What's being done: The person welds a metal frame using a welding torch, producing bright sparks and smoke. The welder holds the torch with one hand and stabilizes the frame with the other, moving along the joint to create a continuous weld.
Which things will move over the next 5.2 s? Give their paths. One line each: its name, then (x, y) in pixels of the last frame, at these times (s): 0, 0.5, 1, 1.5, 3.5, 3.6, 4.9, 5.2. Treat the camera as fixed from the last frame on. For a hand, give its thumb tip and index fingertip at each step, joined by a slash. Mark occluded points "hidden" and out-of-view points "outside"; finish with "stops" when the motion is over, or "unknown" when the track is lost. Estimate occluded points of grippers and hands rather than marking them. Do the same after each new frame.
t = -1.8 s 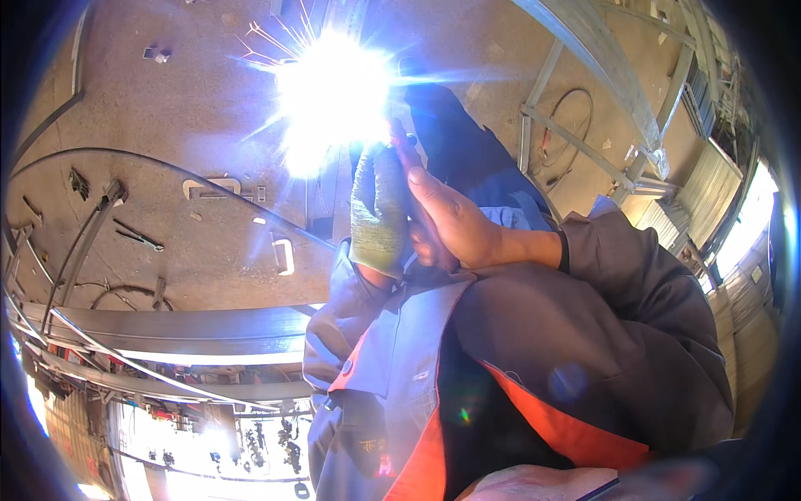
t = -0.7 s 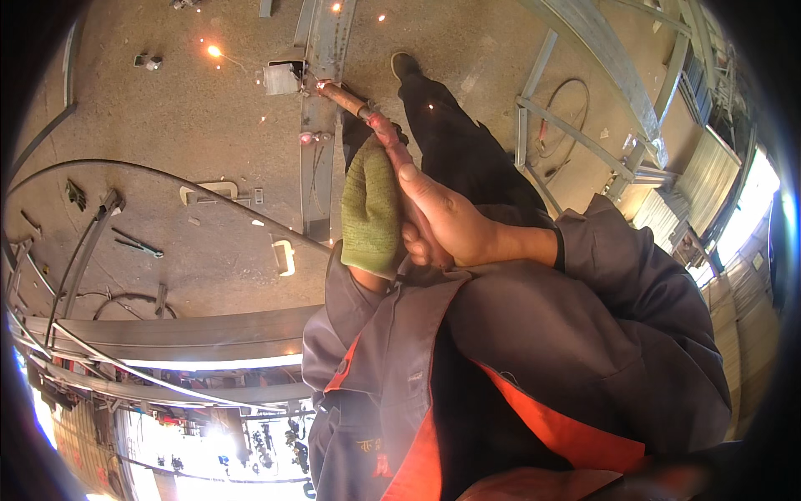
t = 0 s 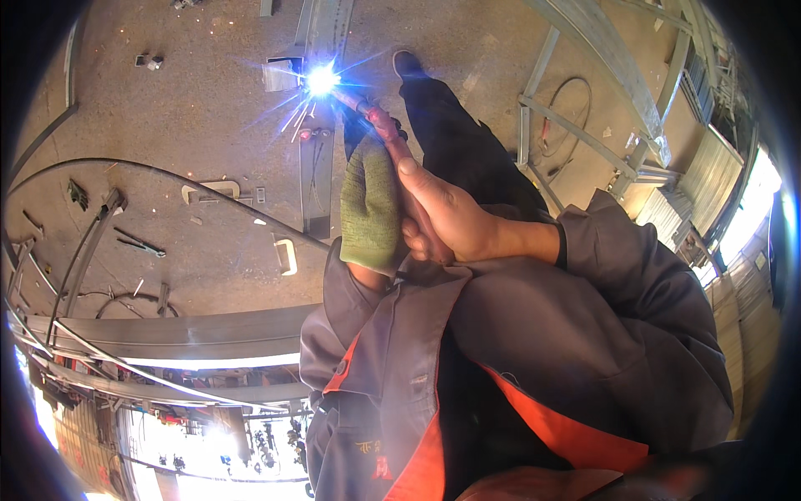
left hand: (397, 185)/(384, 147) (398, 185)/(384, 145) (394, 181)/(385, 147) (395, 180)/(383, 141) (393, 176)/(383, 146) (392, 178)/(382, 146) (392, 165)/(381, 136) (400, 169)/(386, 132)
right hand: (406, 152)/(376, 199) (401, 157)/(383, 209) (405, 153)/(376, 199) (403, 158)/(373, 196) (406, 153)/(367, 167) (406, 152)/(368, 170) (406, 152)/(371, 190) (405, 154)/(369, 172)

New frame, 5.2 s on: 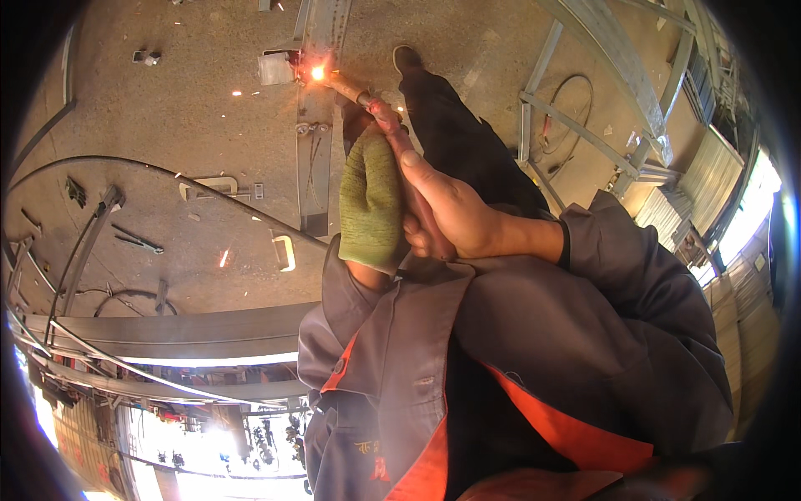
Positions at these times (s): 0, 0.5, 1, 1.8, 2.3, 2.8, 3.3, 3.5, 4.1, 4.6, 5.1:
red welding torch: (399, 142) (402, 142) (402, 142) (397, 142) (397, 142) (400, 143) (400, 144) (399, 143) (401, 143) (431, 144) (408, 150)
left hand: (400, 164)/(386, 126) (399, 175)/(384, 137) (391, 164)/(384, 138) (391, 174)/(383, 140) (386, 162)/(381, 135) (397, 178)/(385, 143) (398, 174)/(388, 135) (396, 177)/(384, 137) (397, 171)/(389, 133) (398, 162)/(395, 138) (408, 183)/(397, 152)
right hand: (406, 148)/(368, 167) (407, 150)/(370, 170) (407, 151)/(376, 164) (407, 146)/(376, 198) (406, 150)/(376, 158) (410, 151)/(383, 145) (409, 149)/(371, 177) (410, 146)/(381, 203) (410, 147)/(376, 195) (447, 150)/(390, 163) (426, 156)/(381, 170)

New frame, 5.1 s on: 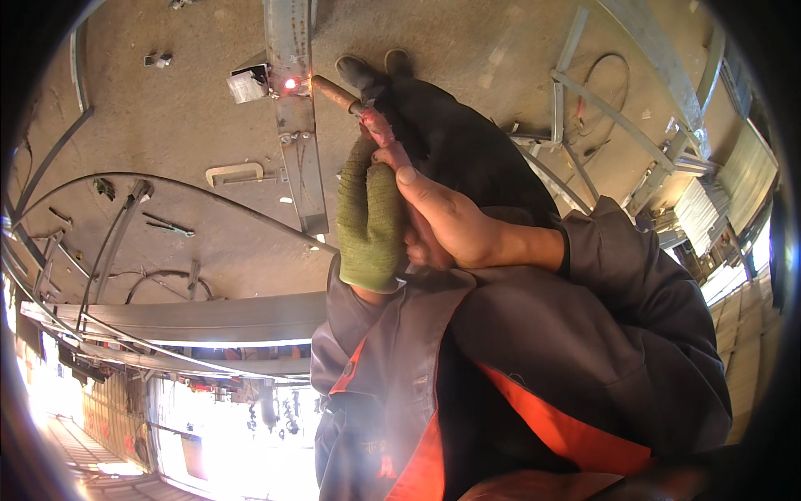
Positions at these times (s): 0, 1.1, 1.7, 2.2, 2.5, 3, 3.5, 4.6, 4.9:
red welding torch: (393, 154) (388, 152) (386, 152) (388, 152) (389, 155) (382, 157) stops
left hand: (396, 188)/(385, 154) (383, 182)/(376, 151) (379, 182)/(373, 150) (387, 184)/(374, 152) (379, 182)/(373, 153) (361, 180)/(356, 149) (367, 183)/(364, 153) stops
right hand: (404, 165)/(369, 174) (401, 159)/(361, 177) (399, 162)/(363, 187) (394, 165)/(362, 180) (394, 166)/(366, 177) (391, 168)/(360, 171) (388, 169)/(359, 172) (387, 167)/(354, 190) (387, 166)/(354, 175)

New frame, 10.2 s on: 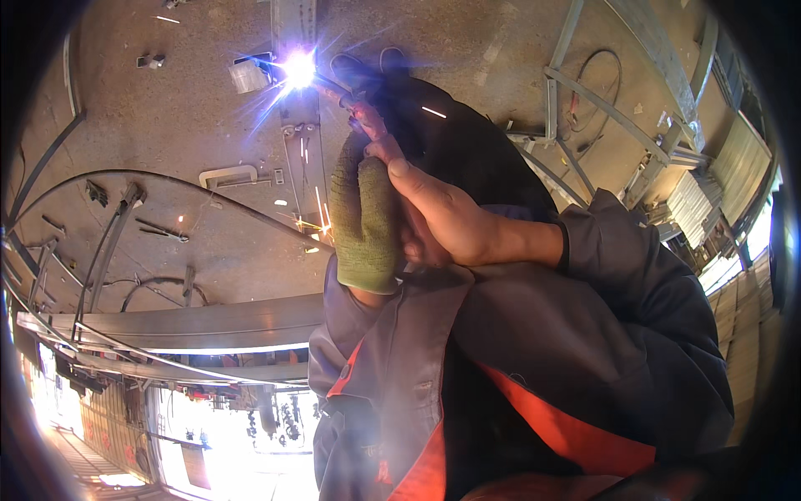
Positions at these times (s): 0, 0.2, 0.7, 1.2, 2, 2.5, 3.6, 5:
left hand: (385, 181)/(365, 145) (382, 179)/(364, 144) (368, 169)/(358, 141) (384, 181)/(362, 144) (388, 180)/(375, 146) (383, 181)/(371, 147) (388, 190)/(370, 153) (378, 180)/(369, 150)
right hand: (393, 162)/(365, 160) (395, 160)/(363, 165) (394, 160)/(361, 165) (393, 160)/(356, 185) (397, 156)/(360, 167) stops

